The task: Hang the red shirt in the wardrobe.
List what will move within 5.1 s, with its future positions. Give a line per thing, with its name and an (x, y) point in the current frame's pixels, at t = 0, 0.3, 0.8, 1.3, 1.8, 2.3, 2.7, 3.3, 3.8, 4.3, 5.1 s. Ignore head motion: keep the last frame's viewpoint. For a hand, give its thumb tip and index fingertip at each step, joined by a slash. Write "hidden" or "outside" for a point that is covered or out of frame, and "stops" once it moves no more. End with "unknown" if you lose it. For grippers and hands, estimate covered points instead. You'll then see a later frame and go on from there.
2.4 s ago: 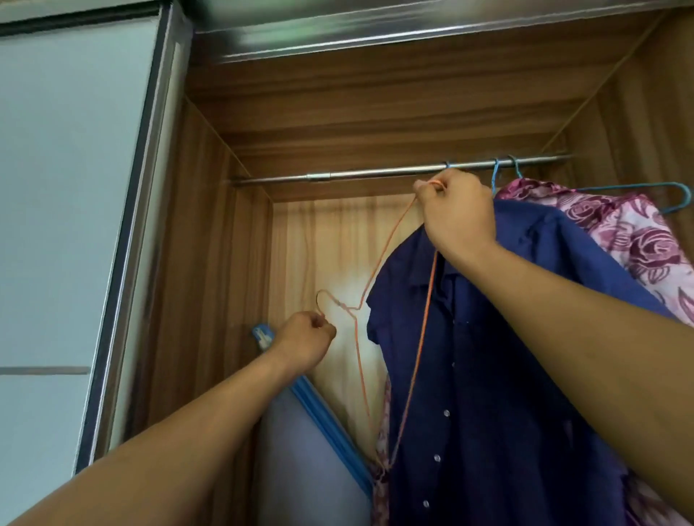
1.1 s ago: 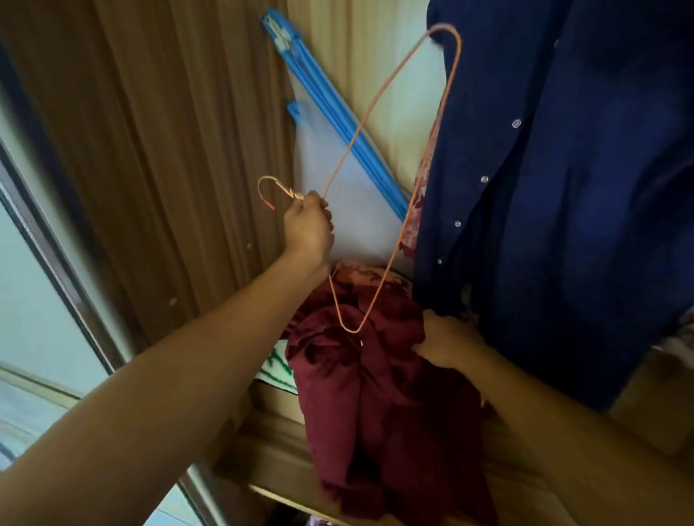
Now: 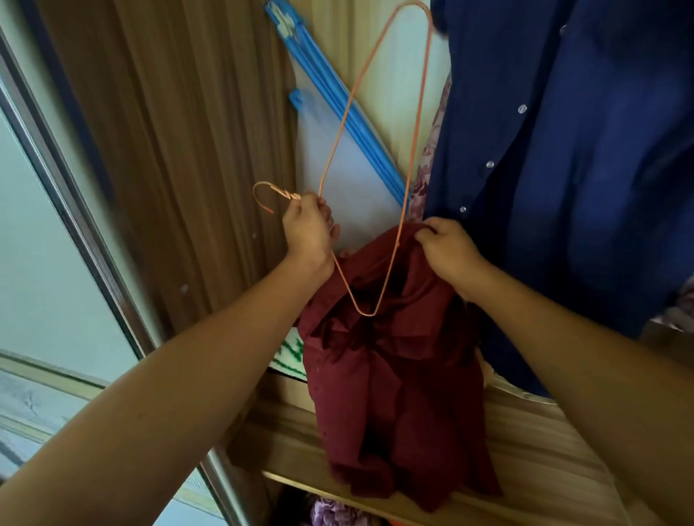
orange wire hanger: (363, 184) (369, 212) (355, 245) (372, 261) (385, 276) (401, 289) (405, 249) (452, 113) outside outside outside
dark red shirt: (396, 363) (401, 340) (411, 332) (401, 351) (398, 368) (398, 375) (405, 352) (473, 255) (497, 132) (520, 42) outside
left hand: (316, 199)/(322, 206) (319, 203)/(323, 214) (324, 210)/(326, 229) (368, 205)/(363, 228) (334, 265)/(331, 274) (336, 297)/(324, 295) (331, 234)/(328, 233) (395, 163)/(419, 139) outside outside outside
right hand: (420, 235)/(407, 239) (438, 188)/(431, 190) (481, 153)/(480, 159) (438, 235)/(452, 243) (454, 239)/(475, 257) (466, 248)/(486, 261) (480, 220)/(499, 237) (563, 60)/(587, 70) outside outside outside

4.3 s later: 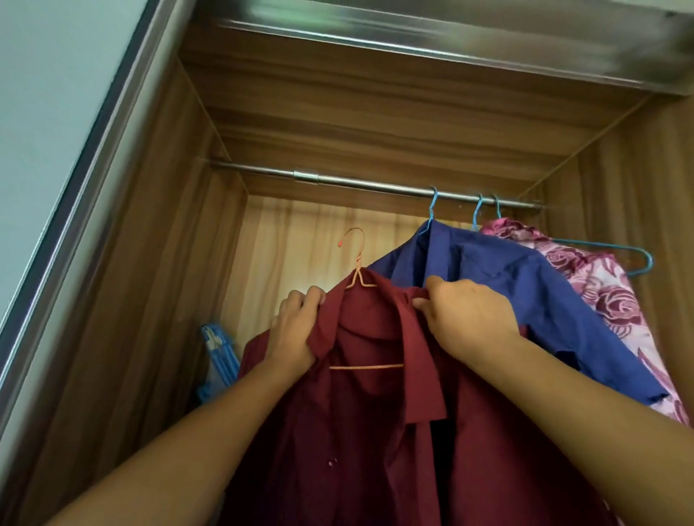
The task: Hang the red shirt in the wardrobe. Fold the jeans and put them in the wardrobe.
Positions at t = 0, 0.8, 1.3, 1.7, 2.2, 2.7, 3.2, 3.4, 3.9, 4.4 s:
orange wire hanger: (364, 325) (417, 234) (403, 252) (398, 242) (400, 210) (400, 210) hidden hidden hidden hidden
dark red shirt: (396, 423) (442, 326) (432, 333) (432, 340) (429, 355) (437, 408) stops
white sliding wardrobe door with tree pattern: (49, 119) (49, 119) (49, 119) (49, 119) (49, 119) (49, 119) (49, 119) (49, 119) outside outside
left hand: (330, 317)/(322, 310) (407, 236)/(403, 227) (389, 261)/(392, 243) (372, 259)/(388, 262) (363, 295)/(372, 287) (310, 452)/(301, 451) outside outside outside outside
right hand: (415, 288)/(435, 293) (459, 202)/(454, 203) (442, 218)/(438, 215) (411, 264)/(400, 257) (392, 321)/(381, 305) (383, 420)/(396, 413) outside outside outside outside

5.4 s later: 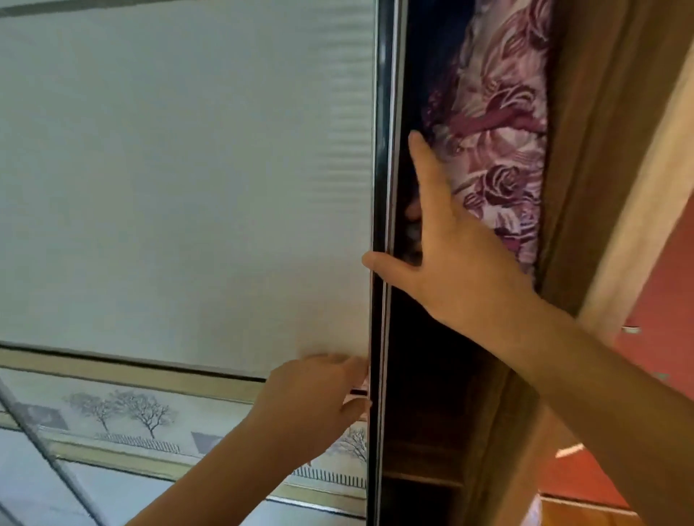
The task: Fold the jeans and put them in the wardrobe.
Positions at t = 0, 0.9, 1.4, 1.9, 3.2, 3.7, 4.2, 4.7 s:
white sliding wardrobe door with tree pattern: (184, 239) (319, 244) (36, 368) stops
white sliding wardrobe door with tree pattern: (27, 477) (27, 477) (27, 477) (27, 477) (27, 477) (32, 317) (36, 318) outside
left hand: (373, 389)/(366, 371) (484, 431)/(491, 392) (322, 421)/(322, 388) (131, 478)/(130, 449) outside outside/(20, 420) outside/(34, 400) outside/(16, 379)
right hand: (363, 260)/(407, 145) (529, 265)/(530, 157) (357, 333)/(359, 302) (197, 469)/(210, 433) outside/(28, 425) (23, 421)/(43, 426) (55, 403)/(92, 393) outside/(5, 293)

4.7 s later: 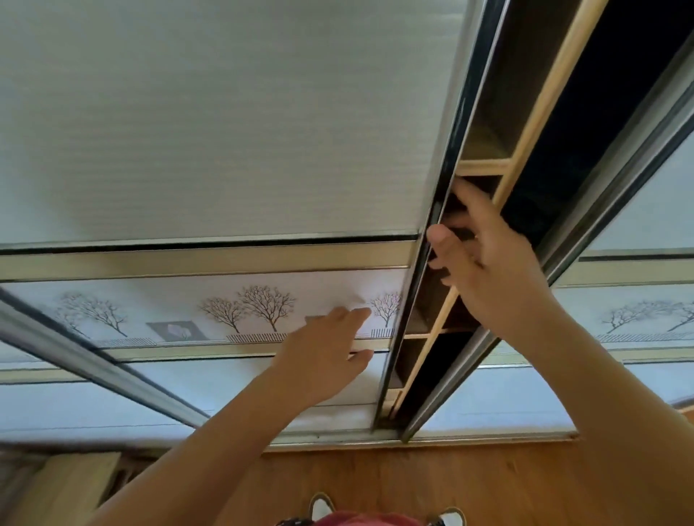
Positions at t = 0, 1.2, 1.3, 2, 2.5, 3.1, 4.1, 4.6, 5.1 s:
white sliding wardrobe door with tree pattern: (239, 217) (38, 223) (21, 223) outside outside outside hidden hidden hidden
left hand: (371, 344)/(370, 304) (238, 331)/(233, 298) (225, 332)/(220, 298) (133, 327)/(127, 305) (96, 345)/(64, 311) (57, 481)/(29, 475) outside outside outside
right hand: (435, 227)/(446, 178) (140, 206)/(178, 183) (115, 206)/(156, 178) outside/(10, 178) outside (95, 399)/(98, 380) outside outside outside

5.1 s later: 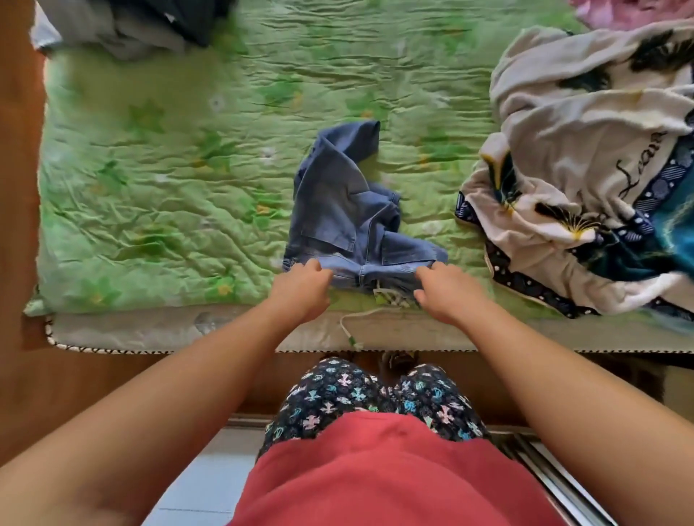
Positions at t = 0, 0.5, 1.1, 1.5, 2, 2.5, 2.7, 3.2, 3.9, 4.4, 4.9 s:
blue jeans: (349, 222) (349, 222) (346, 209) (359, 199) (356, 178) (337, 108) (342, 80) (352, 3) (355, 24) (366, 5) (359, 39)
left hand: (324, 291)/(325, 278) (315, 299)/(320, 295) (312, 243)/(322, 237) (290, 201)/(314, 165) (244, 111)/(245, 103) outside outside outside outside unknown
right hand: (414, 287)/(422, 278) (401, 311)/(398, 296) (420, 251)/(416, 246) (421, 194)/(401, 171) (458, 123)/(459, 119) outside outside outside outside unknown

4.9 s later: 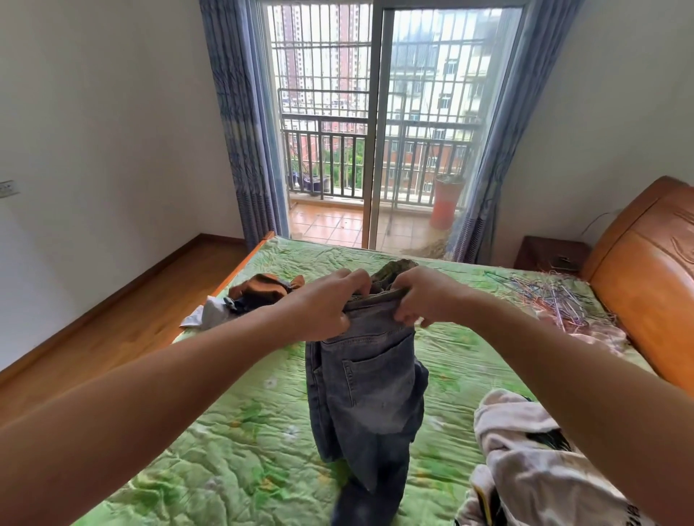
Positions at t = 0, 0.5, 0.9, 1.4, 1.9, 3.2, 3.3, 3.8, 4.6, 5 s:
blue jeans: (367, 390) (370, 388) (367, 343) (363, 328) (349, 305) (359, 315) (360, 323) (395, 345) (368, 428) (375, 435)
left hand: (343, 317)/(366, 296) (326, 317)/(330, 319) (319, 232)/(330, 196) (368, 222)/(369, 194) (364, 162)/(349, 135) (299, 169)/(303, 142) (300, 183)/(301, 150) (335, 178)/(329, 159) (354, 312)/(354, 301) (353, 373)/(345, 357)
right hand: (404, 312)/(395, 306) (398, 302)/(414, 297) (410, 253)/(410, 229) (384, 216)/(386, 190) (416, 302)/(422, 294) (409, 187)/(410, 158) (412, 199)/(411, 170) (471, 223)/(457, 192) (404, 322)/(405, 314) (388, 371)/(398, 365)

